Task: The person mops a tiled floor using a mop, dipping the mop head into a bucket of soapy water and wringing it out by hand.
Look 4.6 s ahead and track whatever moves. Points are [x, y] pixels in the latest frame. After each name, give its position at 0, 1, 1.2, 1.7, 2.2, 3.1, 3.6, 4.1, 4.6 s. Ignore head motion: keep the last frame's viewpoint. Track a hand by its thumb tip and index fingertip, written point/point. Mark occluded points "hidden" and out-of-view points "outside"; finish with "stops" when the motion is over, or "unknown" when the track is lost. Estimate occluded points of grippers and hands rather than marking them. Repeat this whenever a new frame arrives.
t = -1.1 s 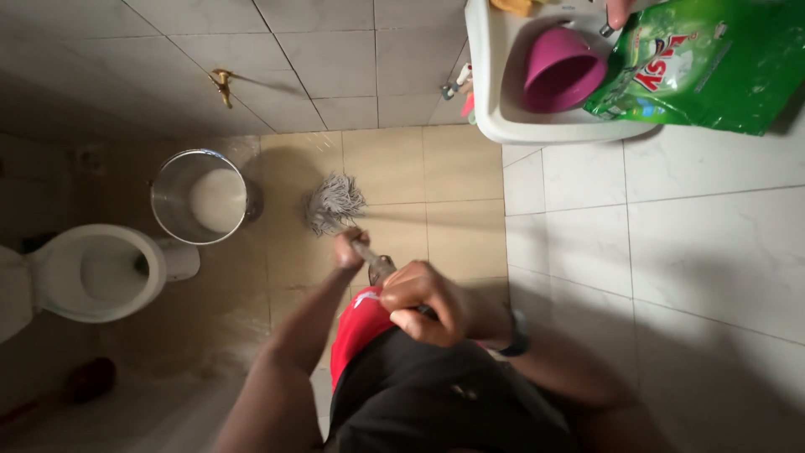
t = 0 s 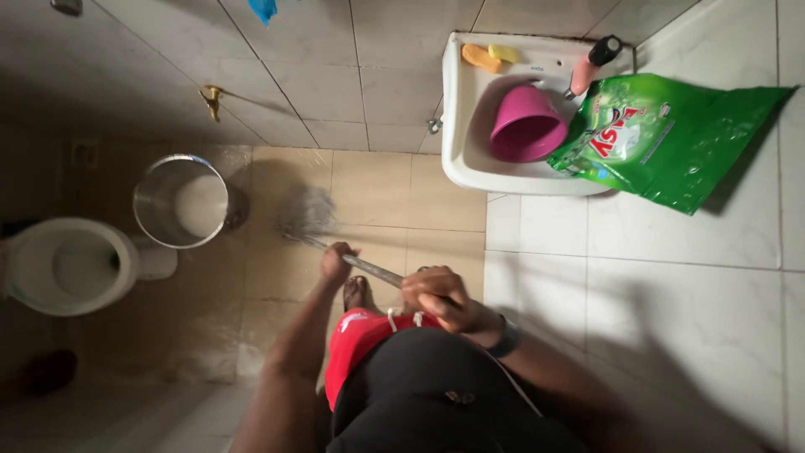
grey string mop with long handle: [324, 244] [378, 238] [316, 241] [357, 196] [268, 197] [258, 248] [277, 199] [212, 326] [242, 238]
left hand: [358, 250]/[349, 256] [397, 242]/[392, 247] [343, 245]/[334, 251] [410, 213]/[402, 217] [322, 199]/[317, 203] [304, 228]/[308, 239] [342, 181]/[338, 190] [268, 298]/[268, 306] [311, 219]/[311, 224]
right hand: [426, 297]/[418, 296] [460, 305]/[462, 309] [369, 308]/[382, 309] [396, 273]/[397, 285] [256, 263]/[275, 266] [261, 183]/[283, 189] [306, 183]/[333, 187] [223, 344]/[233, 337] [191, 349]/[207, 341]

